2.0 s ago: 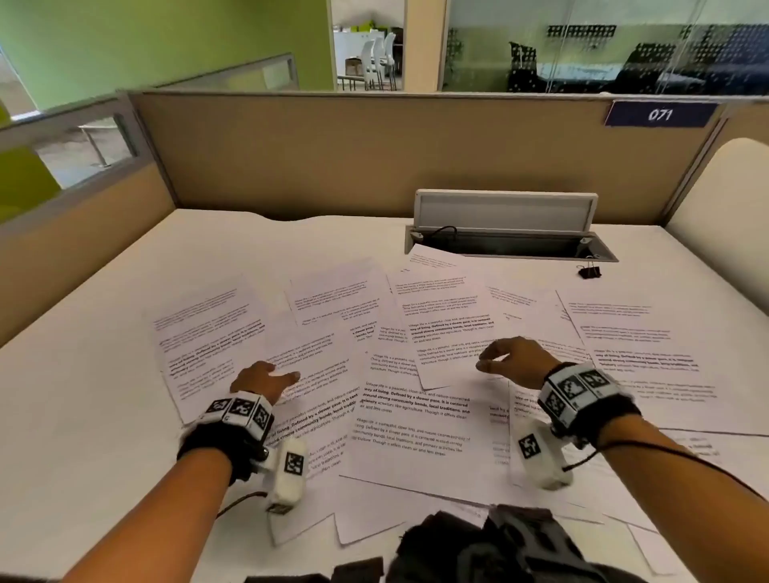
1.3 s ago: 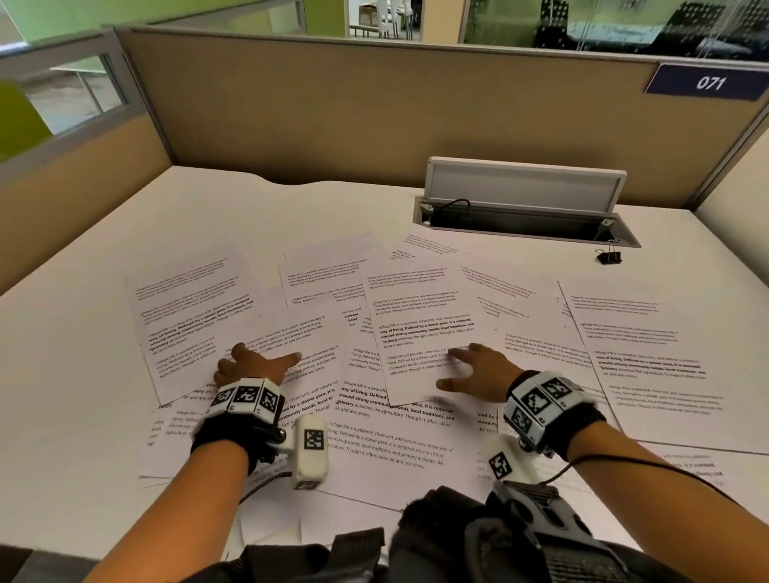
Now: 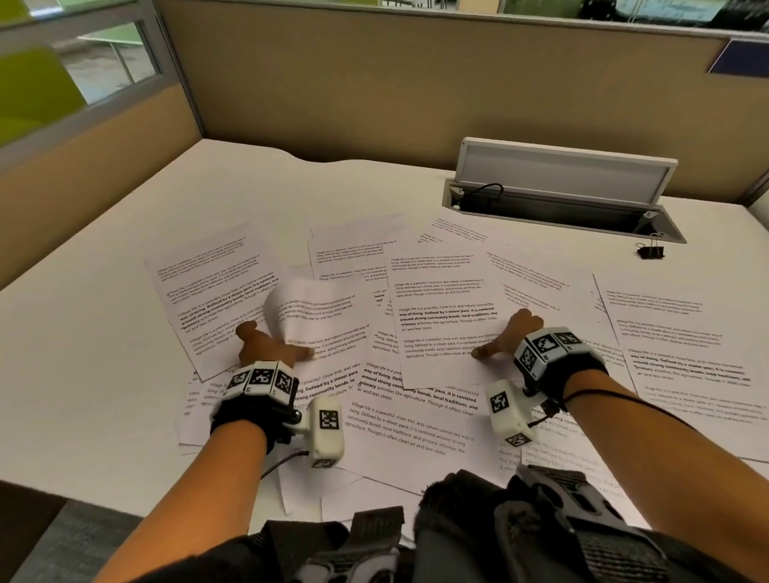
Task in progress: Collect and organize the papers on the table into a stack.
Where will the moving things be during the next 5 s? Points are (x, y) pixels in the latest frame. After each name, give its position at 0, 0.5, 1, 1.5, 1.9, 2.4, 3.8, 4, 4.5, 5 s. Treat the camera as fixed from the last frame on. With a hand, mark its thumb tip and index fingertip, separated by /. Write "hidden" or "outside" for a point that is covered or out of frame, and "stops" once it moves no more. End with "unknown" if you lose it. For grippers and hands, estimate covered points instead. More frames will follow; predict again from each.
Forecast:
stack of printed papers: (440, 319) (421, 320) (408, 290) (400, 248) (400, 227) (430, 228) (353, 274) (348, 285) (366, 297) (373, 311)
printed paper sheets: (219, 298) (219, 298) (219, 298) (219, 298) (219, 298) (219, 298) (219, 298) (210, 294) (202, 294) (104, 153)
left hand: (311, 353)/(255, 332) (373, 342)/(339, 325) (359, 344)/(333, 308) (344, 305)/(328, 266) (347, 287)/(329, 244) (383, 256)/(369, 230) (248, 343)/(181, 344) (249, 347)/(185, 342) (241, 353)/(201, 343) (176, 251)/(133, 228)
right hand: (469, 355)/(521, 323) (437, 359)/(468, 319) (448, 328)/(481, 306) (448, 293)/(438, 301) (444, 290)/(441, 274) (447, 260)/(453, 231) (417, 310)/(422, 311) (415, 316)/(422, 315) (426, 320)/(432, 318) (431, 329)/(437, 321)

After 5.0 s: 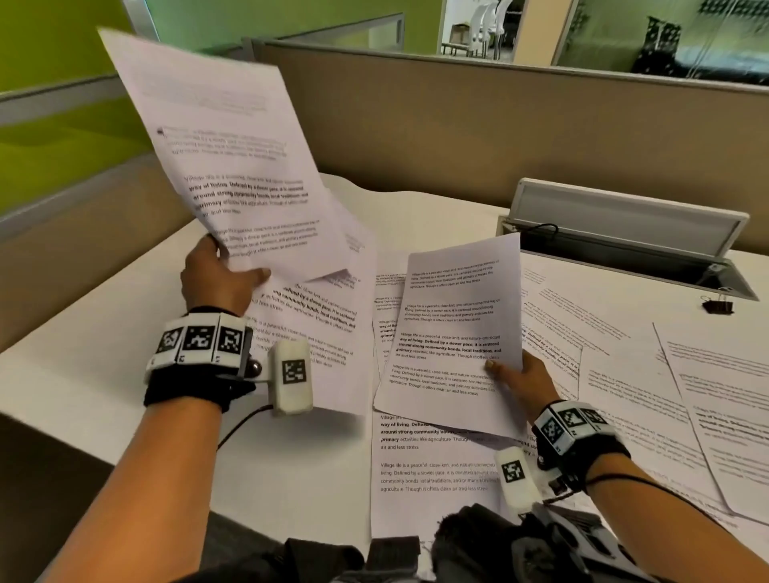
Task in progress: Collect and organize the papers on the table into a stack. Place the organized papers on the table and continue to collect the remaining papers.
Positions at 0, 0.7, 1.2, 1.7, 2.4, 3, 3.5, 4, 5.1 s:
stack of printed papers: (457, 337) (517, 297) (478, 294) (463, 303) (472, 231) (494, 295) (488, 301) (492, 312) (537, 372)
printed paper sheets: (240, 180) (387, 241) hidden hidden hidden hidden hidden hidden hidden
left hand: (266, 265)/(232, 241) (383, 308)/(352, 276) (415, 313)/(411, 287) (423, 322)/(417, 292) (437, 271)/(431, 244) (457, 263)/(456, 246) (445, 346)/(440, 324) (443, 330)/(442, 314) (515, 375)/(500, 359)
right hand: (485, 361)/(489, 354) (562, 308)/(530, 311) (555, 336)/(532, 317) (534, 332)/(528, 321) (574, 261)/(557, 251) (559, 271)/(565, 249) (515, 366)/(526, 349) (534, 344)/(540, 325) outside

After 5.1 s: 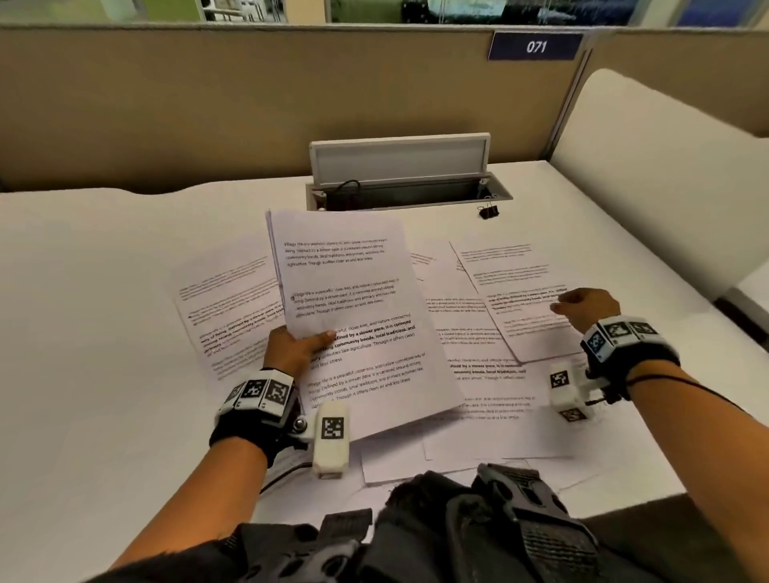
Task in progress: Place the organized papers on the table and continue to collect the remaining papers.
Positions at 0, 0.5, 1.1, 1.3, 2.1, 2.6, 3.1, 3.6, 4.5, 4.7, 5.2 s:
stack of printed papers: (358, 322) (382, 323) (381, 324) (379, 328) (334, 336) (336, 345) (332, 350) (347, 350) (370, 354) (369, 350) (368, 358)
printed paper sheets: (519, 295) (524, 288) (542, 280) (553, 292) (482, 363) (477, 360) (474, 366) (549, 384) (561, 365) (582, 313) (533, 254)
left hand: (338, 334)/(326, 325) (361, 330)/(350, 321) (360, 335)/(353, 322) (357, 338)/(350, 326) (320, 348)/(313, 337) (322, 357)/(315, 343) (317, 366)/(305, 352) (329, 366)/(317, 351) (350, 365)/(339, 348) (350, 360)/(339, 344) (356, 333)/(352, 327)
right hand: (548, 306)/(557, 302) (549, 300)/(578, 290) (564, 296)/(578, 295) (568, 299)/(576, 304) (494, 381)/(544, 358) (495, 381)/(544, 361) (500, 383)/(534, 371) (568, 399)/(598, 391) (579, 382)/(593, 362) (602, 333)/(613, 310) (548, 287)/(553, 271)

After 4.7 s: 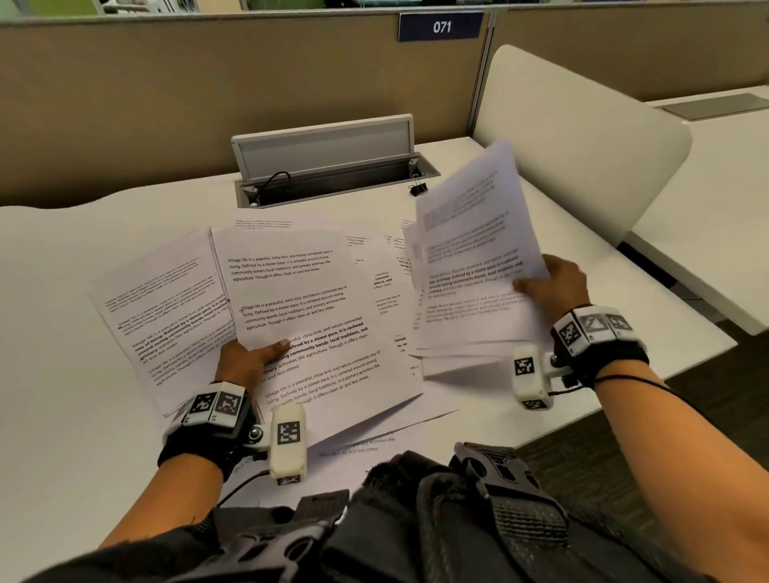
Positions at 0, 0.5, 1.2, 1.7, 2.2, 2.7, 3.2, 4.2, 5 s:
stack of printed papers: (310, 331) (309, 338) (323, 228) (310, 252) (316, 248) (319, 276) (320, 280) (342, 299) (260, 238)
printed paper sheets: (475, 258) (406, 203) hidden hidden hidden hidden hidden hidden hidden
printed paper sheets: (162, 319) (162, 319) (162, 319) (162, 319) (162, 319) (162, 319) (163, 316) (57, 139) (241, 199)
left hand: (290, 343)/(279, 330) (292, 315)/(290, 311) (287, 292)/(285, 273) (279, 286)/(266, 260) (267, 319)/(262, 301) (199, 373)/(120, 398) (197, 376)/(131, 378) (52, 252)/(11, 216) (218, 301)/(189, 254)
right hand: (517, 283)/(526, 262) (458, 245)/(462, 230) (374, 267)/(380, 239) (355, 273)/(358, 247) (358, 303)/(361, 295) (357, 308)/(357, 303) (358, 310)/(358, 306) (368, 318)/(372, 309) (328, 245)/(315, 255)

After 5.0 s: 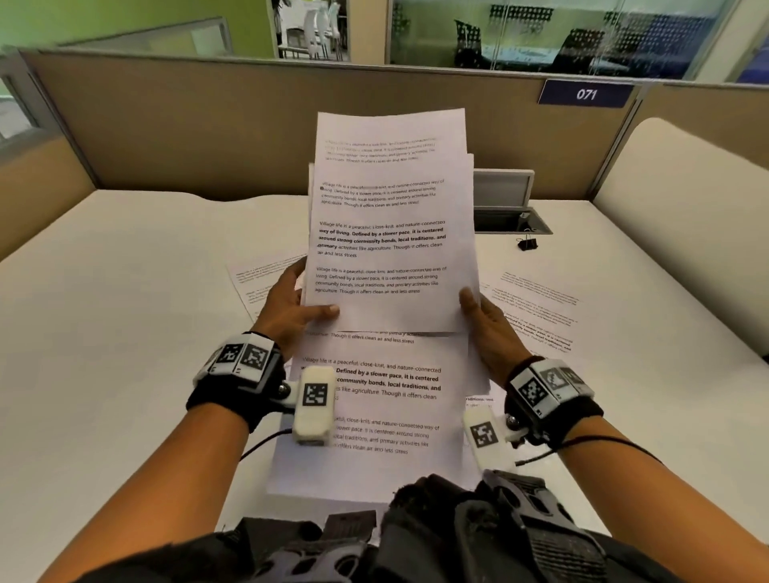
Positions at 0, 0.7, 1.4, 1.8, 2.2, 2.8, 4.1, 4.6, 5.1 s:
stack of printed papers: (390, 264) (398, 222) (398, 278) (402, 296) (373, 272) (332, 320) (323, 328) stops
left hand: (338, 311)/(324, 264) (359, 289)/(353, 263) (362, 295)/(359, 281) (367, 325)/(369, 303) (348, 297)/(340, 289) (312, 331)/(300, 325) (299, 339)/(285, 334) stops
right hand: (459, 286)/(434, 290) (438, 287)/(441, 268) (433, 307)/(436, 291) (424, 339)/(432, 315) (464, 310)/(469, 313) (461, 367)/(499, 337) (421, 342)/(464, 317) (424, 341)/(460, 323) (427, 344)/(470, 324)

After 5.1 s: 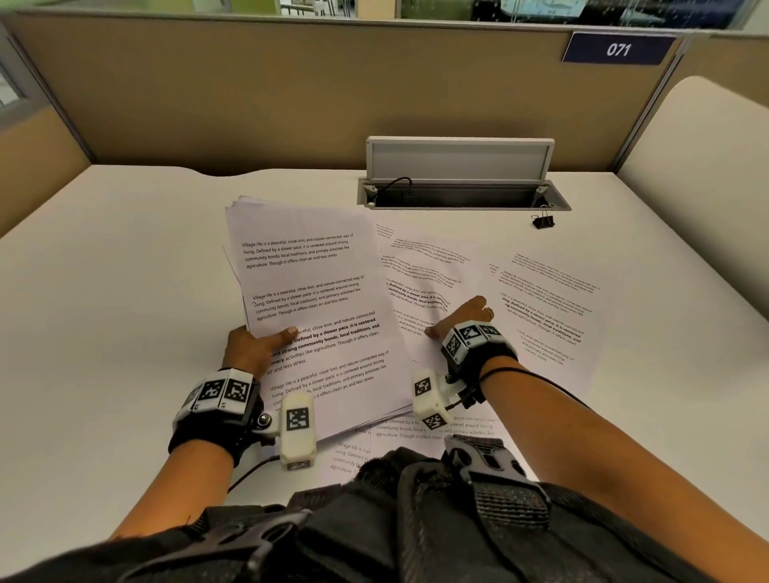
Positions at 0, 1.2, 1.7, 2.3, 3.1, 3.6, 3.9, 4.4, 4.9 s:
stack of printed papers: (322, 319) (374, 315) (366, 315) (354, 318) (306, 270) (361, 289) (390, 291) (415, 305) (412, 315)
printed paper sheets: (427, 295) (495, 316) (494, 304) (566, 180) (497, 214) (463, 265) (439, 297) (434, 350) (423, 378)
left hand: (300, 329)/(286, 323) (354, 323)/(342, 314) (344, 320)/(331, 310) (325, 322)/(308, 311) (302, 302)/(294, 290) (332, 290)/(329, 283) (328, 294)/(327, 283) (332, 301)/(331, 289) (336, 308)/(342, 304)
right hand: (431, 331)/(478, 310) (524, 359)/(548, 334) (520, 330)/(547, 310) (587, 226)/(632, 208) (540, 254)/(554, 241) (500, 302)/(509, 280) (482, 346)/(478, 314) (522, 316)/(510, 286) (501, 311)/(499, 297)

